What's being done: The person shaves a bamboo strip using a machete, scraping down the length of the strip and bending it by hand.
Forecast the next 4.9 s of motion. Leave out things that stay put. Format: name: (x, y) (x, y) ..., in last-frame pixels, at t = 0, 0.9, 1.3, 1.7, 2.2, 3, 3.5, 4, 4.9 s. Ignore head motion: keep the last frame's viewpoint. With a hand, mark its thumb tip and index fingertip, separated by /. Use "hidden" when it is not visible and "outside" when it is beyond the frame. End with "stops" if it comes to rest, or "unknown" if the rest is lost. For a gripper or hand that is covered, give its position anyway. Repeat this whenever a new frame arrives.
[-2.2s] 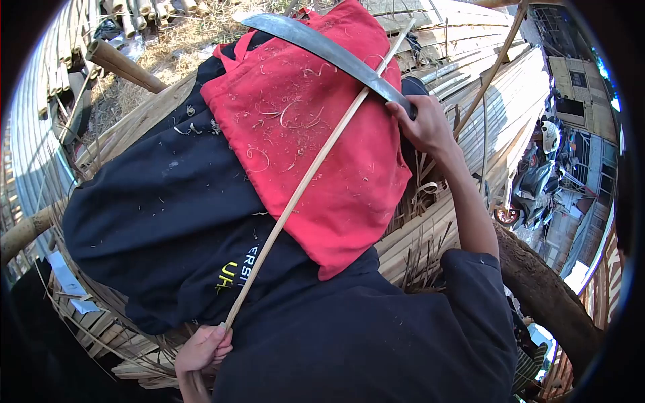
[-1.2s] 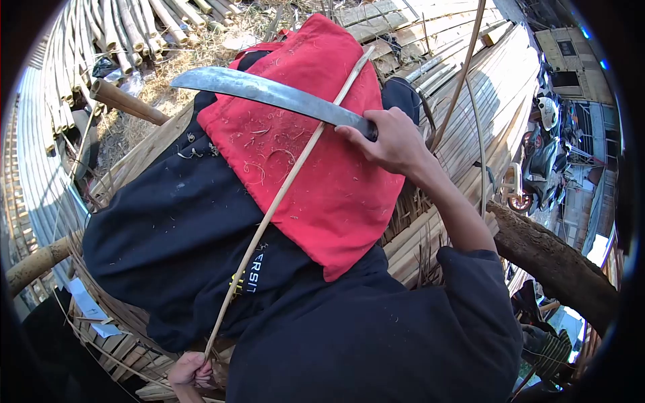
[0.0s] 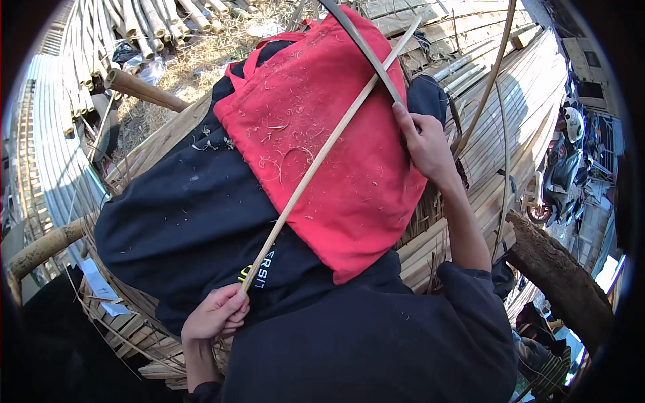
long steel machete: (371, 56) (309, 103) (343, 106) (342, 106) (302, 137) (337, 93) (330, 81) (330, 75) (367, 49)
thin pale bamboo strip: (322, 154) (353, 117) (344, 141) (343, 137) (359, 125) (360, 129) (316, 178) (313, 173) (279, 230)
left hand: (243, 293)/(241, 309) (304, 205)/(310, 212) (303, 206)/(313, 220) (309, 199)/(314, 205) (332, 178)/(336, 193) (292, 243)/(296, 238) (218, 335)/(218, 331) (216, 320)/(214, 314) (172, 389)/(175, 388)
right hand: (394, 108)/(408, 137) (365, 148)/(403, 152) (366, 146)/(403, 150) (367, 150)/(404, 155) (364, 183)/(398, 178) (386, 135)/(416, 140) (381, 125)/(406, 124) (374, 131)/(405, 150) (393, 92)/(415, 117)

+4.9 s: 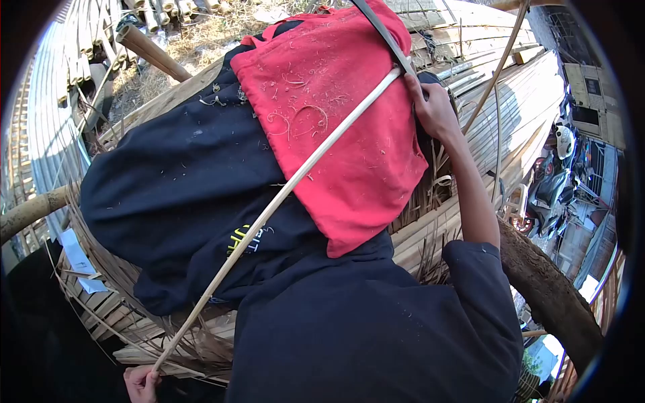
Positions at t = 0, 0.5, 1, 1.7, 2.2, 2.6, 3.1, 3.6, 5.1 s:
long steel machete: (385, 36) (378, 40) (336, 78) (393, 28) (358, 49) (328, 90) (341, 72) (346, 65) (365, 67)
thin pale bamboo strip: (274, 205) (312, 151) (379, 105) (283, 198) (348, 125) (390, 85) (374, 109) (312, 177) (317, 167)
left hand: (150, 372)/(153, 371) (196, 279)/(200, 293) (329, 158)/(315, 183) (159, 343)/(164, 360) (259, 213)/(250, 242) (367, 108)/(360, 130) (308, 189)/(298, 224) (198, 324)/(194, 346) (194, 282)/(189, 299)
right hand: (405, 77)/(421, 105) (402, 95)/(414, 123) (386, 122)/(414, 129) (412, 66)/(422, 97) (391, 98)/(412, 125) (382, 128)/(412, 124) (388, 116)/(410, 123) (391, 114)/(409, 121) (395, 118)/(424, 138)

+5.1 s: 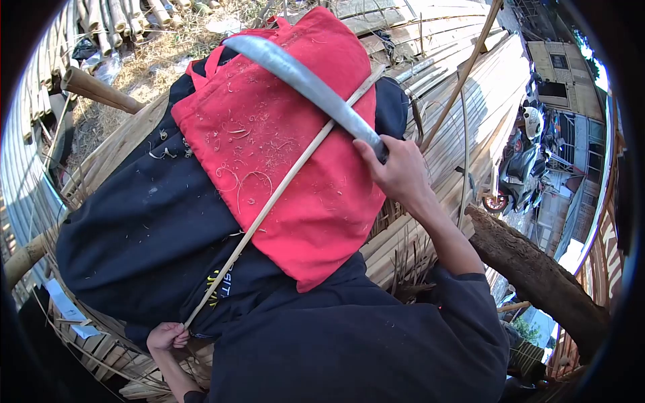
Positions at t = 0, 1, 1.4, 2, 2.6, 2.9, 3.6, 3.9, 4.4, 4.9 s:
long steel machete: (315, 91) (307, 89) (282, 132) (273, 134) (335, 61) (286, 115) (316, 80) (352, 53) (309, 101) (378, 59)
thin pale bamboo strip: (278, 191) (320, 129) (336, 118) (319, 136) (271, 194) (327, 134) (265, 193) (228, 200) (272, 171) (277, 180)
left hand: (180, 323)/(179, 339) (222, 229)/(223, 231) (295, 167)/(290, 170) (270, 202)/(265, 194) (178, 322)/(176, 319) (295, 182)/(285, 177) (180, 304)/(176, 298) (132, 338)/(126, 334) (183, 264)/(176, 262) (169, 292)/(168, 299)
right hand: (352, 147)/(385, 160) (345, 146)/(368, 163) (335, 168)/(372, 163) (329, 166)/(368, 162) (358, 117)/(372, 141) (335, 165)/(372, 172) (351, 137)/(376, 154) (370, 111)/(380, 140) (362, 160)/(379, 164) (398, 108)/(389, 125)

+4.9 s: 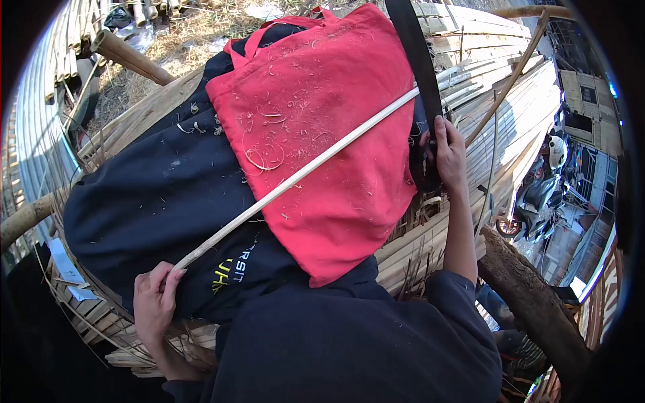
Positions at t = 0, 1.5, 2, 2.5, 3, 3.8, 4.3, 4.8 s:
long steel machete: (422, 65) (414, 47) (357, 61) (396, 38) (322, 78) (447, 36) (426, 44) (394, 40)
thin pale bamboo strip: (305, 171) (376, 98) (371, 99) (380, 85) (376, 84) (334, 116) (370, 94) (373, 96)
left hand: (177, 269)/(175, 276) (309, 152)/(297, 169) (310, 149)/(300, 170) (327, 119)/(314, 135) (325, 117)/(309, 139) (240, 184)/(241, 169) (258, 178)/(256, 167) (270, 174)/(270, 161)
right hand: (437, 117)/(425, 133) (430, 92)/(427, 107) (404, 114)/(408, 123) (421, 83)/(423, 99) (386, 115)/(394, 122) (456, 70)/(448, 90) (441, 89)/(435, 102) (420, 98)/(421, 114)

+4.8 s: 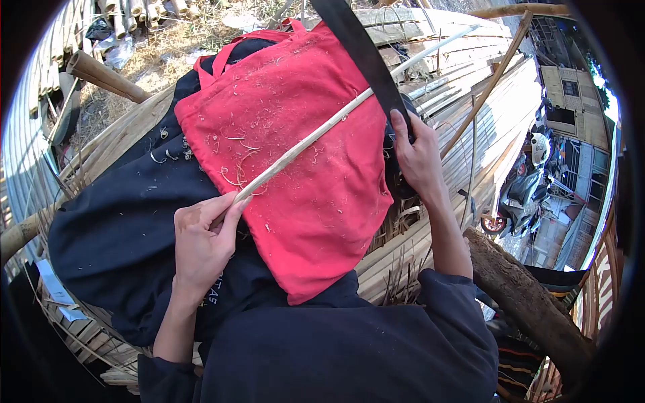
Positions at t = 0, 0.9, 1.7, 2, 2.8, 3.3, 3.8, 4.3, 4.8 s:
long steel machete: (364, 52) (388, 52) (318, 82) (439, 41) (426, 35) (350, 62) (292, 107) (287, 106) (314, 89)
thin pale bamboo strip: (340, 115) (300, 144) (311, 135) (301, 143) (288, 155) (281, 162) (313, 148) (352, 119) (358, 111)
left hand: (238, 201)/(238, 188) (178, 263)/(173, 255) (173, 262)/(161, 292) (171, 261)/(156, 290) unknown
right hand: (391, 113)/(393, 128) (411, 104)/(410, 112) (373, 133)/(375, 137) (436, 79)/(424, 100) (423, 73)/(414, 94) (385, 122)/(386, 134) (353, 155)/(363, 161) (350, 155)/(355, 158) (364, 151)/(365, 160)

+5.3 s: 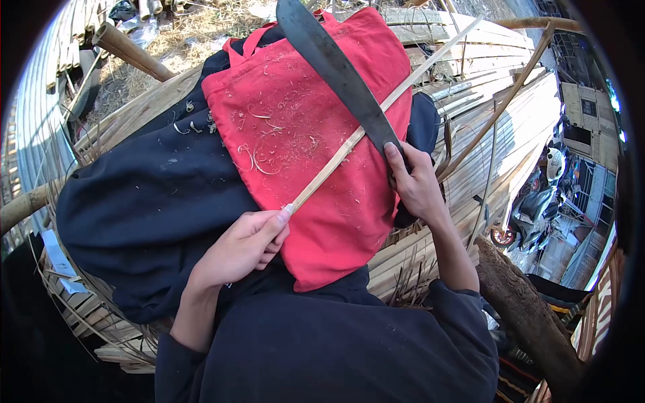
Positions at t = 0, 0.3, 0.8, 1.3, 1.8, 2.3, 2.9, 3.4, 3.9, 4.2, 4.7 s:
long steel machete: (344, 80) (304, 110) (357, 70) (334, 82) (339, 87) (378, 83) (368, 85) (352, 84) (346, 85) (333, 89) (319, 97)
thin pale bamboo strip: (366, 125) (375, 117) (375, 116) (382, 109) (378, 113) (371, 126) (369, 129) (374, 123) (380, 115) (379, 117) (376, 119)
left hand: (285, 206)/(275, 242) (291, 192)/(268, 220) (302, 183)/(281, 214) (304, 184)/(282, 216) (312, 178)/(290, 213) (318, 177)/(296, 212) (321, 175)/(297, 212) (318, 180)/(297, 216) (323, 172)/(301, 207) (324, 168)/(302, 203) (325, 166)/(307, 199)
right hand: (386, 145)/(384, 160) (376, 160)/(380, 164) (385, 141)/(382, 151) (380, 148)/(379, 154) (377, 150)/(377, 157) (383, 140)/(379, 151) (382, 141)/(379, 148) (380, 145)/(380, 157) (382, 142)/(380, 156) (377, 147)/(381, 164) (374, 153)/(375, 164)

